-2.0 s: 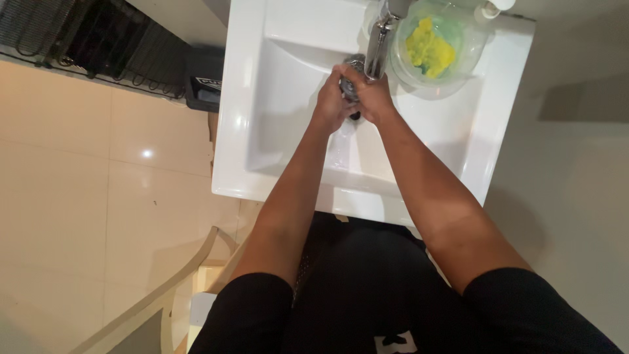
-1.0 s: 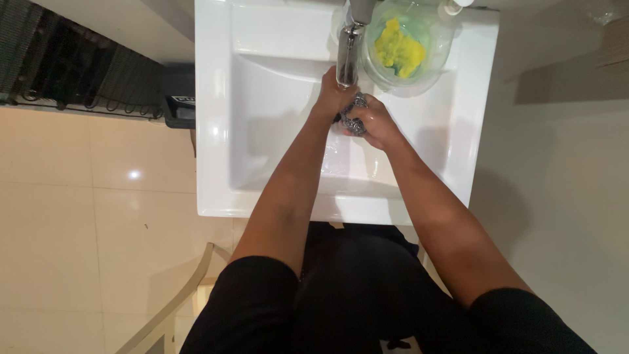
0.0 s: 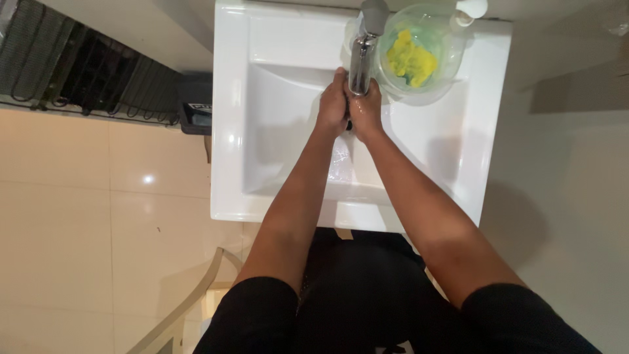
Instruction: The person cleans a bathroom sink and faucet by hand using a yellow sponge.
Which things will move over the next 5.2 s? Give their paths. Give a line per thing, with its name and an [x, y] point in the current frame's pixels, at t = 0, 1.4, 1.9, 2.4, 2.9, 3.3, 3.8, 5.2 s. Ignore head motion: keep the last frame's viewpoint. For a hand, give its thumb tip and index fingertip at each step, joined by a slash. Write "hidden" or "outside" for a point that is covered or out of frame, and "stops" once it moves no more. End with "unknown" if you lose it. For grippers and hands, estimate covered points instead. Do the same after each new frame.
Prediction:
steel wool scourer: hidden [342, 95] [353, 101] [361, 106] [344, 112] [326, 110] [361, 92] [399, 58]
yellow and green sponge: [411, 59] [411, 59] [411, 59] [411, 59] [397, 50] [407, 27] [419, 84] [344, 102]
left hand: [339, 70]/[356, 82] [327, 78]/[346, 79] [341, 72]/[356, 81] [364, 81]/[368, 83] [342, 87]/[343, 86] [322, 100]/[325, 84] [365, 88]/[371, 57] [332, 78]/[347, 78]
right hand: [348, 83]/[352, 83] [366, 79]/[351, 77] [361, 89]/[355, 84] [383, 118]/[378, 106] [396, 64]/[405, 34] [405, 38]/[410, 24] [415, 72]/[431, 70] [344, 80]/[344, 84]

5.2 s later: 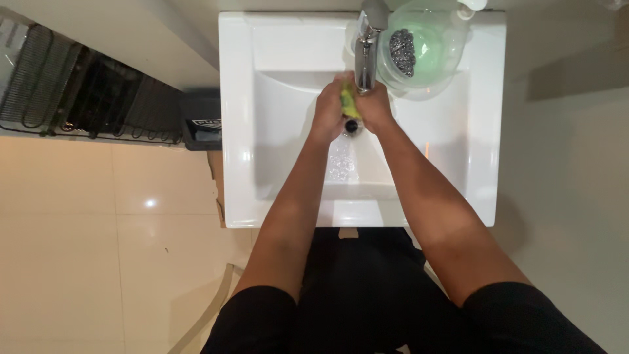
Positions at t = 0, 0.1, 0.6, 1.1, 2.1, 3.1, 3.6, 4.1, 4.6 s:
yellow and green sponge: [350, 100] [350, 101] [347, 95] [343, 89] [344, 108] [350, 103] [353, 100] [321, 110] [331, 105]
left hand: [337, 77]/[351, 76] [339, 73]/[353, 79] [341, 76]/[355, 76] [330, 84]/[333, 87] [338, 80]/[357, 87] [371, 94]/[365, 81] [337, 73]/[342, 88] [318, 93]/[321, 95] [331, 89]/[331, 103]
right hand: [349, 78]/[349, 83] [351, 74]/[349, 84] [342, 80]/[349, 81] [333, 86]/[343, 88] [354, 109]/[346, 98] [380, 95]/[370, 102] [360, 86]/[353, 81] [328, 84]/[336, 98] [334, 86]/[342, 90]

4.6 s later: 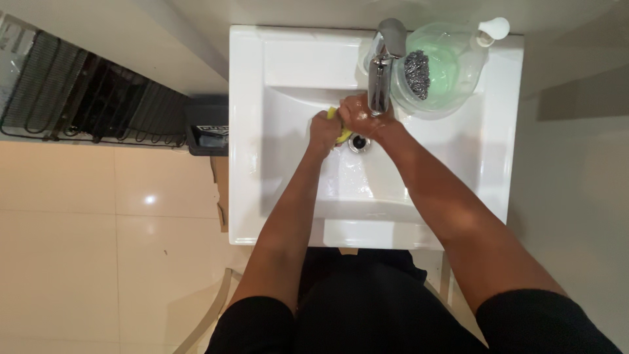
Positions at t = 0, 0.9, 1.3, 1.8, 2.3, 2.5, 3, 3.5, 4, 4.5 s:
yellow and green sponge: [339, 126] [395, 147] [367, 132] [358, 125] [370, 124] [364, 123] [351, 139] [333, 154] [324, 158] [316, 148]
clear soap dispenser bowl with white pump: [437, 69] [437, 69] [437, 69] [437, 69] [437, 69] [437, 69] [437, 75] [448, 106] [387, 175] [351, 183]
left hand: [340, 110]/[339, 123] [389, 116]/[380, 117] [358, 103]/[369, 113] [350, 102]/[365, 105] [376, 112]/[378, 111] [360, 106]/[366, 114] [354, 120]/[353, 121] [334, 141]/[330, 134] [321, 150]/[315, 140] [313, 137]/[309, 123]
right hand: [344, 108]/[351, 112] [399, 130]/[394, 129] [371, 118]/[367, 112] [359, 100]/[359, 106] [418, 122]/[415, 123] [458, 96]/[468, 98] [453, 65]/[491, 25] [465, 112]/[484, 86] [402, 175]/[414, 155] [363, 189]/[378, 166]

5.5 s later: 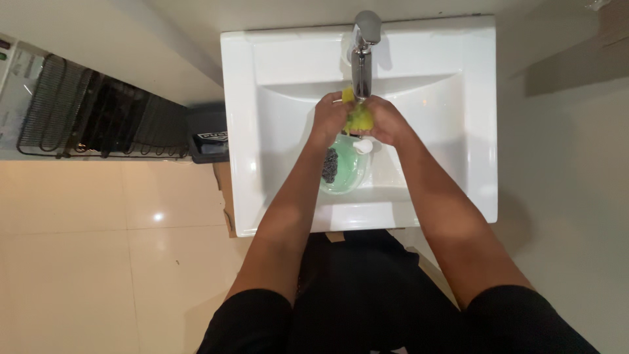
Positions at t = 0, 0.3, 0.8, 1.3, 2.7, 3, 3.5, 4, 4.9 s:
yellow and green sponge: [358, 114] [359, 118] [389, 62] [362, 61] [367, 54] [367, 73] [359, 53] [375, 84] [366, 104]
left hand: [352, 105]/[346, 95] [347, 102]/[353, 103] [341, 78]/[361, 80] [335, 77]/[361, 74] [363, 55]/[360, 50] [364, 78]/[361, 72] [344, 82]/[354, 72] [370, 78]/[371, 69] [332, 99]/[339, 94]
right hand: [366, 98]/[355, 101] [359, 102]/[352, 101] [404, 54]/[388, 47] [345, 94]/[343, 88] [370, 56]/[368, 50] [372, 81]/[371, 71] [356, 82]/[353, 69] [388, 74]/[378, 71] [383, 87]/[353, 93]

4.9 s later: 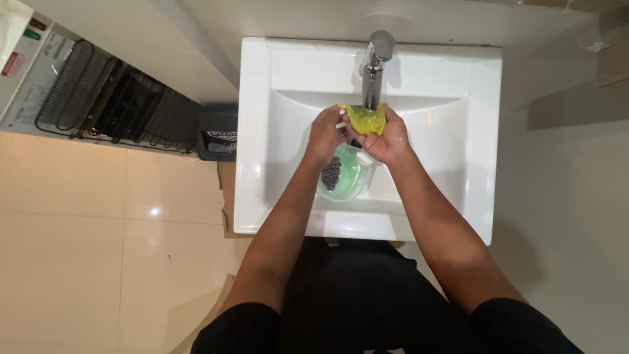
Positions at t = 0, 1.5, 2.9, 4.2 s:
yellow and green sponge: [366, 119] [366, 78] [371, 71] [354, 97]
left hand: [334, 110]/[341, 107] [345, 89]/[356, 90] [365, 70]/[362, 60] [351, 109]/[366, 110]
right hand: [384, 104]/[354, 107] [362, 91]/[362, 72] [375, 66]/[382, 75] [354, 104]/[371, 75]

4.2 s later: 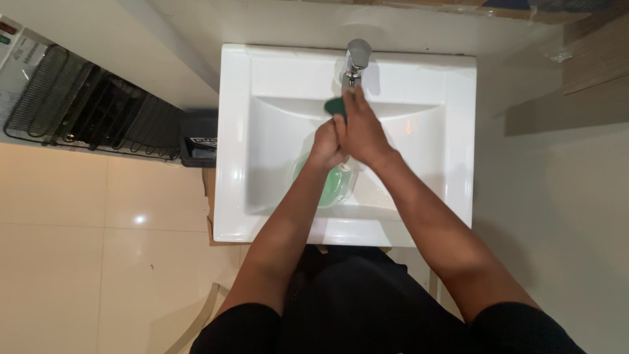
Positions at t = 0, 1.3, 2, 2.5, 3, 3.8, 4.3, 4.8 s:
yellow and green sponge: [337, 106] [353, 95] [350, 131] [393, 89] [352, 61] [366, 67] [370, 61] [354, 89]
left hand: [336, 117]/[350, 118] [325, 112]/[327, 108] [322, 115]/[332, 116] [355, 92]/[351, 81] [359, 72]/[374, 77] [345, 74]/[354, 56] [337, 92]/[349, 73] [330, 113]/[333, 103]
right hand: [337, 113]/[353, 85] [359, 78]/[345, 84] [366, 115]/[343, 116] [424, 71]/[391, 71] [356, 36]/[346, 52] [382, 50]/[369, 36] [382, 48]/[360, 53] [364, 82]/[356, 77]

